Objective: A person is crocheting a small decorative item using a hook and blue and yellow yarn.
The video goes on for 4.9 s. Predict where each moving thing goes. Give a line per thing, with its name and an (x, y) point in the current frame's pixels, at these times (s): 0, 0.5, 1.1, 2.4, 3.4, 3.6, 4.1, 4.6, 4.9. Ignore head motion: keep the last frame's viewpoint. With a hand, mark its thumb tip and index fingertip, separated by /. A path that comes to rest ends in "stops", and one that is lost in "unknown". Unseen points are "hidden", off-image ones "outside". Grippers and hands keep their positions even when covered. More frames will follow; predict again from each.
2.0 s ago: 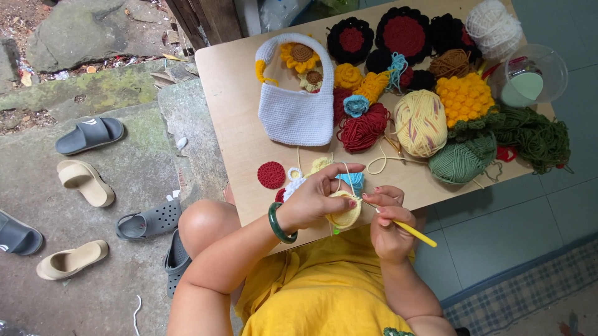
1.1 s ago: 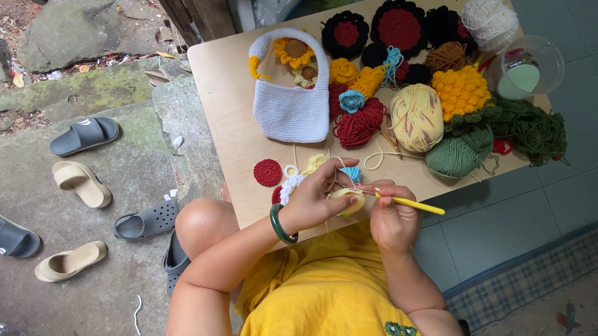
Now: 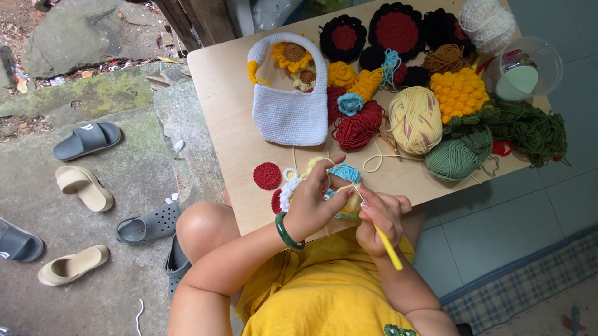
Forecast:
yellow-handled crochet hook: (381, 233) (399, 233) (404, 214) (403, 214) (407, 215) (386, 231) (374, 237) (397, 243) (414, 211)
pale yellow crochet piece with green stitch marker: (349, 205) (345, 209) (347, 209) (348, 216) (346, 216) (348, 211) (350, 211) (343, 218) (353, 212)
left hand: (347, 192)/(342, 156) (348, 200)/(347, 160) (348, 203)/(353, 163) (358, 211)/(361, 177) (343, 199)/(352, 173) (344, 195)/(347, 170) (351, 197)/(346, 163) (347, 204)/(352, 165) (348, 205)/(367, 179)
right hand: (359, 215)/(362, 211) (374, 229)/(366, 219) (391, 215)/(376, 207) (390, 214)/(380, 207) (382, 216)/(374, 209) (361, 221)/(362, 214) (355, 216)/(357, 214) (367, 234)/(365, 225) (395, 209)/(384, 203)

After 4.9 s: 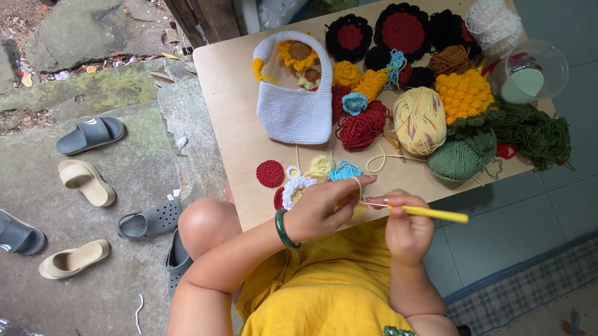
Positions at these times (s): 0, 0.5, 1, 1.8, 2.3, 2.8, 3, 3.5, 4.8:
yellow-handled crochet hook: (418, 211) (381, 245) (412, 225) (404, 196) (401, 228) (406, 243) (414, 230) (378, 241) (405, 208)
pale yellow crochet piece with green stitch marker: (357, 211) (354, 218) (339, 213) (351, 217) (350, 209) (352, 224) (347, 216) stops
left hand: (352, 204)/(371, 178) (367, 213)/(370, 174) (351, 210)/(366, 179) (355, 203)/(361, 173) (350, 195)/(355, 169) (358, 210)/(364, 180) (351, 205)/(363, 173) (363, 209)/(366, 174) (360, 209)/(361, 174)
right hand: (399, 209)/(388, 202) (364, 224)/(363, 227) (397, 225)/(387, 218) (400, 197)/(389, 195) (373, 221)/(374, 211) (378, 239)/(376, 225) (391, 230)/(382, 218) (366, 218)/(360, 221) (394, 207)/(382, 204)

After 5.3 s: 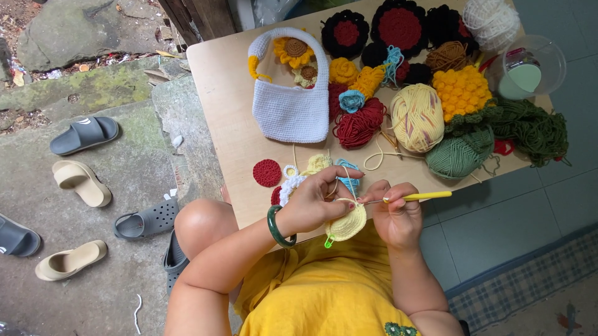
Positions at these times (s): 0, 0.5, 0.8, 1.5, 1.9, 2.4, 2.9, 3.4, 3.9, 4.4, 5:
yellow-handled crochet hook: (408, 198) (377, 235) (403, 240) (374, 236) (408, 228) (406, 215) (400, 196) (379, 238) (415, 221) (372, 234) (411, 216)
pale yellow crochet piece with green stitch marker: (346, 220) (351, 208) (350, 221) (349, 211) (339, 210) (349, 217) (347, 218) (352, 208) (345, 215) (347, 210) (336, 214)
left hand: (351, 208)/(360, 174) (353, 193)/(351, 161) (356, 207)/(360, 175) (357, 201)/(359, 168) (351, 206)/(360, 170) (359, 212)/(364, 179) (353, 206)/(359, 174) (352, 195)/(352, 162) (350, 206)/(359, 167) (355, 201)/(359, 168) (350, 213)/(366, 181)
right hand: (401, 202)/(390, 201) (359, 216)/(361, 213) (376, 236)/(374, 223) (357, 216)/(355, 216) (390, 228)/(380, 219) (392, 215)/(381, 209) (398, 199)/(389, 198) (357, 220)/(362, 214) (399, 225)/(385, 214) (357, 213)/(354, 212) (402, 220)/(389, 216)

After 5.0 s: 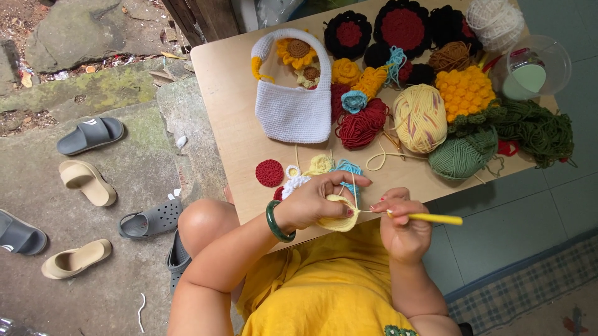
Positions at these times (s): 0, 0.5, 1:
pale yellow crochet piece with green stitch marker: (338, 214) (352, 211) (348, 219)
right hand: (405, 219)/(391, 216) (400, 206)/(392, 203) (395, 209)/(391, 206)

